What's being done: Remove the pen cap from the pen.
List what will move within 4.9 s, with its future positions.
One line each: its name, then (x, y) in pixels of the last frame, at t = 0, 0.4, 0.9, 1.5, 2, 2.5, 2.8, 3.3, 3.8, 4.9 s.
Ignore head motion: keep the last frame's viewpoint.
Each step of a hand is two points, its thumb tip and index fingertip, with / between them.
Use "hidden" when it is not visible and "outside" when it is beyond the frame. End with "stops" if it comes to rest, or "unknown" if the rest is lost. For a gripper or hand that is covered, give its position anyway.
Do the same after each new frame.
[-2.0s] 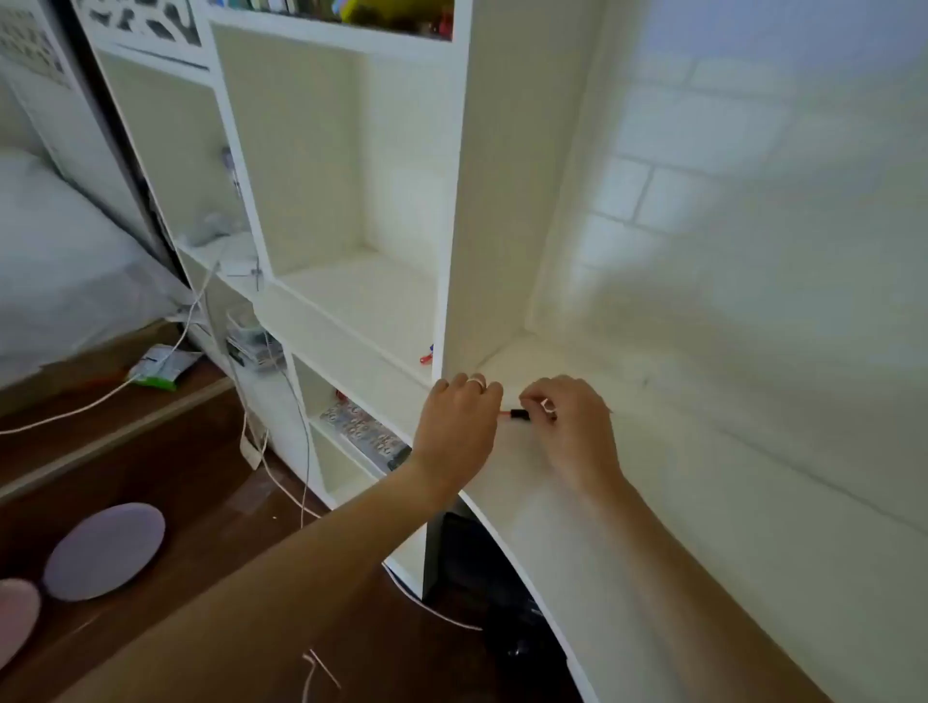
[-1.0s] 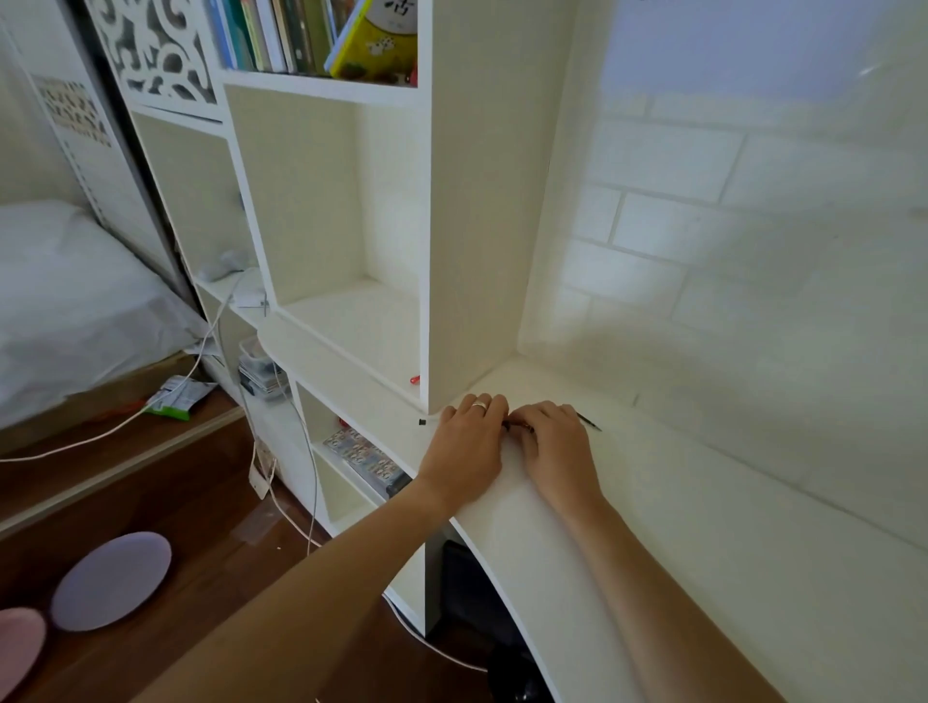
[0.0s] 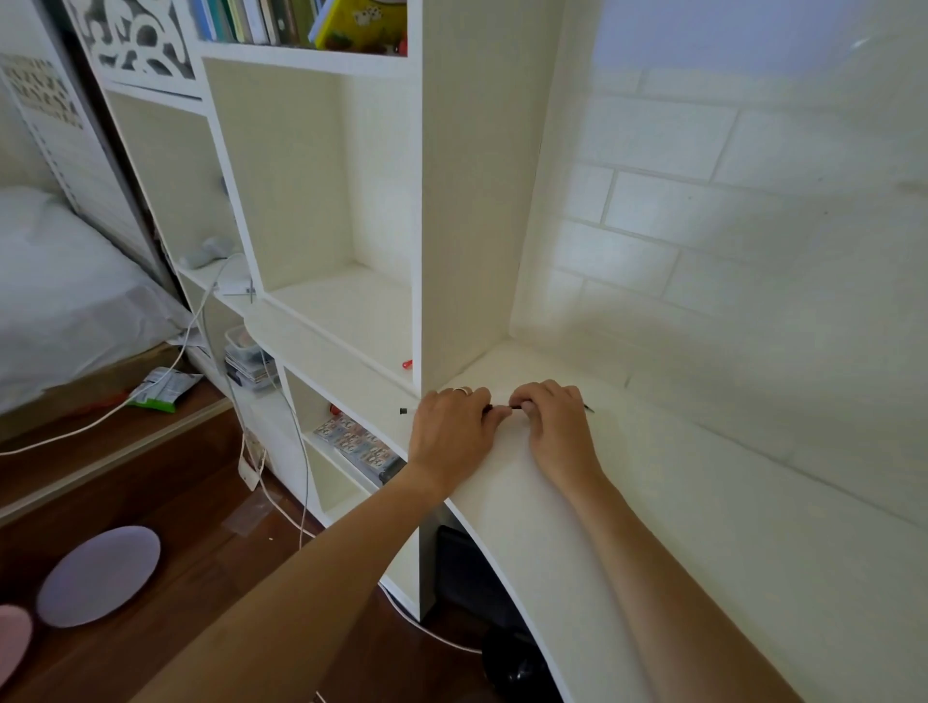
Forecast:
left hand: (502, 400)/(478, 417) (480, 401)/(481, 405) (477, 400)/(492, 391) (477, 402)/(489, 398) (472, 402)/(492, 401) (465, 405)/(490, 399) (474, 400)/(492, 398) (478, 401)/(494, 401) (478, 401)/(494, 401) (467, 406)/(490, 402)
right hand: (534, 403)/(513, 404) (549, 406)/(534, 395) (549, 407)/(546, 396) (533, 389)/(526, 398) (517, 401)/(514, 424) (515, 399)/(513, 405) (511, 404)/(513, 402) (518, 401)/(509, 411) (512, 402)/(507, 404) (529, 366)/(523, 364)

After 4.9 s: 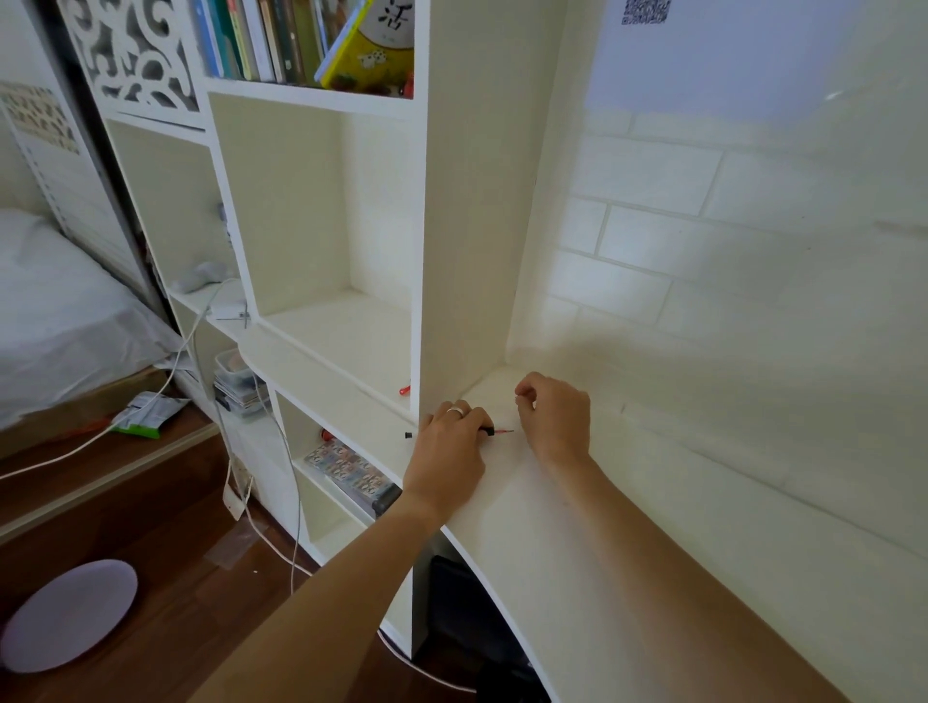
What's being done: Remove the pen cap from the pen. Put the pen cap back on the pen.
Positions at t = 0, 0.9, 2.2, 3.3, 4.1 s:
red ink refill: (505, 431) (513, 431) (606, 414) (627, 417) (631, 416)
black ink refill: (579, 428) (579, 428) (579, 428) (579, 428) (577, 409)
left hand: (465, 433)/(488, 429) (471, 428)/(489, 425) (466, 425)/(481, 420) (469, 431)/(484, 425) (478, 414)/(484, 422)
right hand: (527, 392)/(521, 391) (519, 419)/(508, 424) (602, 408)/(589, 406) (619, 426)/(609, 427) (587, 410)/(581, 415)

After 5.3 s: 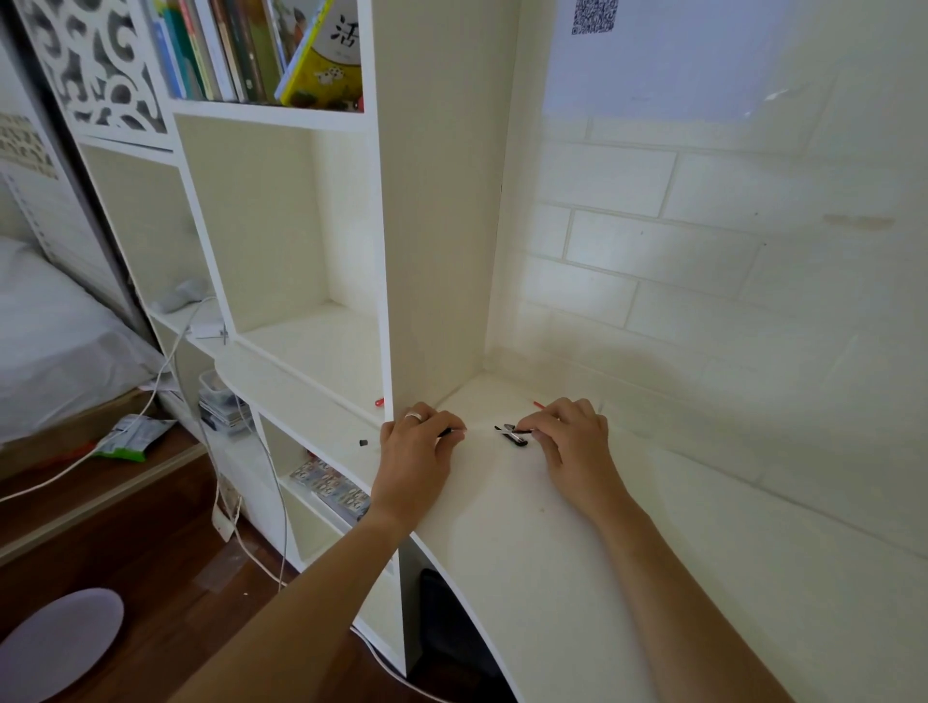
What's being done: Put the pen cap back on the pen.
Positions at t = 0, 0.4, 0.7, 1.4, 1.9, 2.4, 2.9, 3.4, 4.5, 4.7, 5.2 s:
small silver pen tip cone: (509, 426) (509, 426) (509, 426) (509, 426) (509, 426) (509, 426) (509, 426) (509, 426) (485, 431) (478, 436) (473, 439)
black ink refill: (522, 431) (519, 427) (492, 431) (474, 432) (471, 433) (473, 437) (473, 438) (474, 437) (475, 432) hidden hidden
right hand: (541, 431)/(519, 429) (545, 426)/(524, 425) (505, 435)/(493, 413) (505, 429)/(500, 433) (517, 428)/(505, 419) (523, 433)/(511, 423) (517, 430)/(514, 438) (544, 414)/(532, 415) (497, 435)/(492, 431) (490, 436)/(487, 432) (488, 441)/(476, 436)

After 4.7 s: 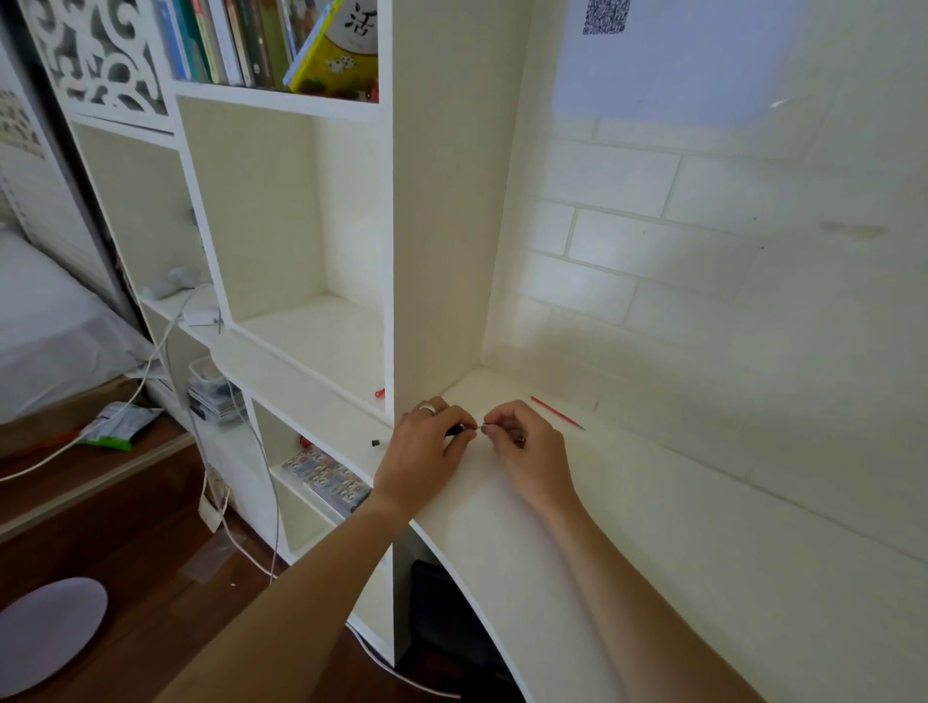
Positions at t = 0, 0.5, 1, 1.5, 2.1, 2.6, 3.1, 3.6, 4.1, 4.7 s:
right hand: (490, 429)/(487, 425) (488, 434)/(477, 429) (485, 433)/(480, 428) (487, 428)/(484, 444) (487, 422)/(487, 444) (486, 429)/(483, 442) (488, 425)/(482, 439) (484, 428)/(491, 454) (542, 411)/(531, 412) (504, 436)/(492, 429)

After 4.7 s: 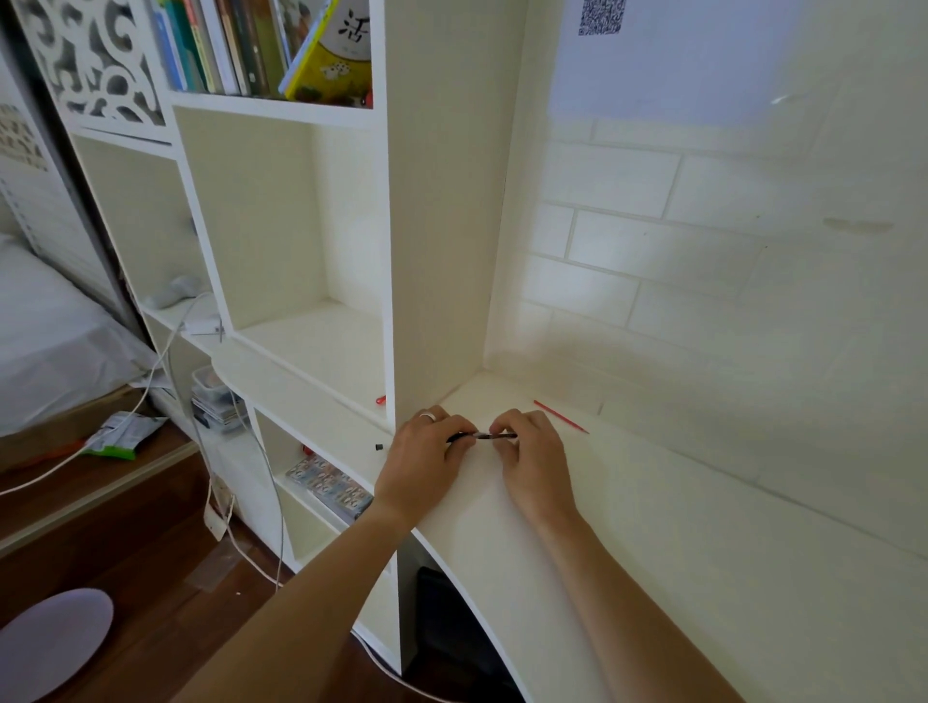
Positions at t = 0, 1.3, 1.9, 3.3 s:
pen barrel with black grip: (458, 436) (460, 441) (459, 445) (475, 448)

